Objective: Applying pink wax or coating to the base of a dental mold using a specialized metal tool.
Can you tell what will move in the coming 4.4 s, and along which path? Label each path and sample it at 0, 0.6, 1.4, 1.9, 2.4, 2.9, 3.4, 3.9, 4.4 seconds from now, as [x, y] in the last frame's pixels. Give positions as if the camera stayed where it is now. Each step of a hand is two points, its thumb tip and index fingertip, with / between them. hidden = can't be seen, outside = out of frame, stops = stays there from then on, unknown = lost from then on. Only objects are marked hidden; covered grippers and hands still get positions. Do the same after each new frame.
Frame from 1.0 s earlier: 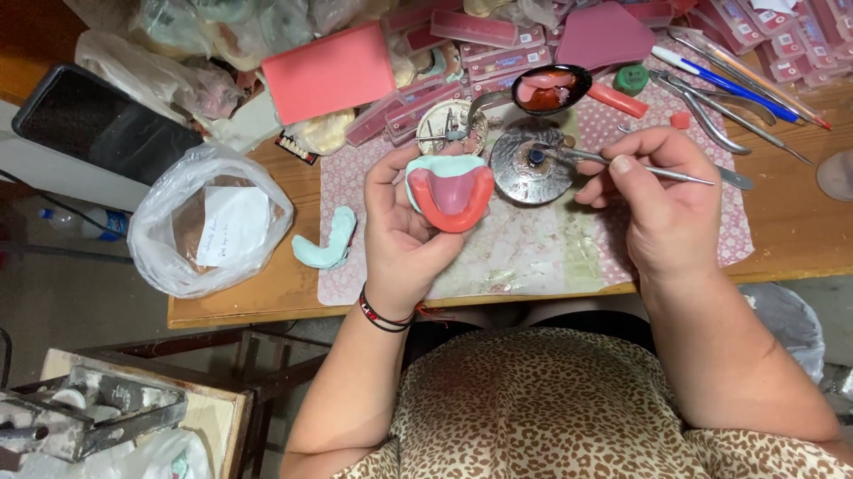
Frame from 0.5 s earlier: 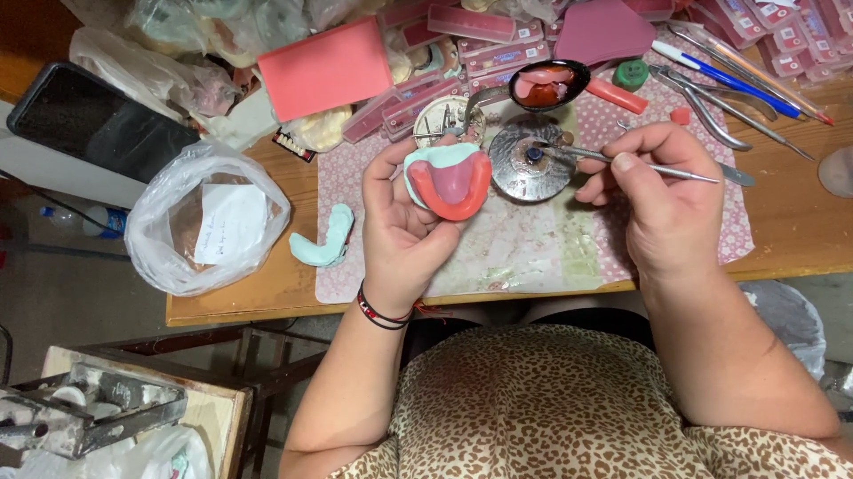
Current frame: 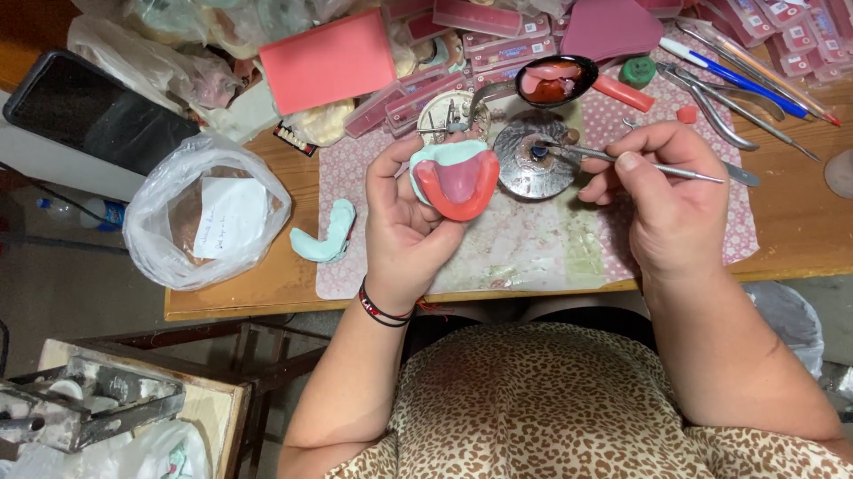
dental mold with red wax rim: [453, 178] [461, 177] [475, 180] [474, 181] [470, 183] [467, 183] [469, 182] [470, 182] [452, 181]
metal wax spatula tool: [629, 161] [642, 120] [581, 213] [585, 215] [580, 217] [583, 218] [588, 213] [577, 216] [623, 159]
left hand: [474, 211]/[423, 148] [472, 206]/[426, 146] [459, 214]/[452, 151] [455, 220]/[451, 152] [477, 214]/[445, 152] [464, 216]/[437, 150] [459, 224]/[441, 149] [463, 221]/[441, 150] [471, 215]/[417, 158]
right hand: [621, 152]/[616, 150] [650, 105]/[636, 106] [590, 216]/[573, 207] [589, 218]/[575, 203] [587, 225]/[572, 213] [590, 224]/[576, 214] [591, 218]/[577, 203] [579, 227]/[564, 209] [613, 149]/[614, 147]

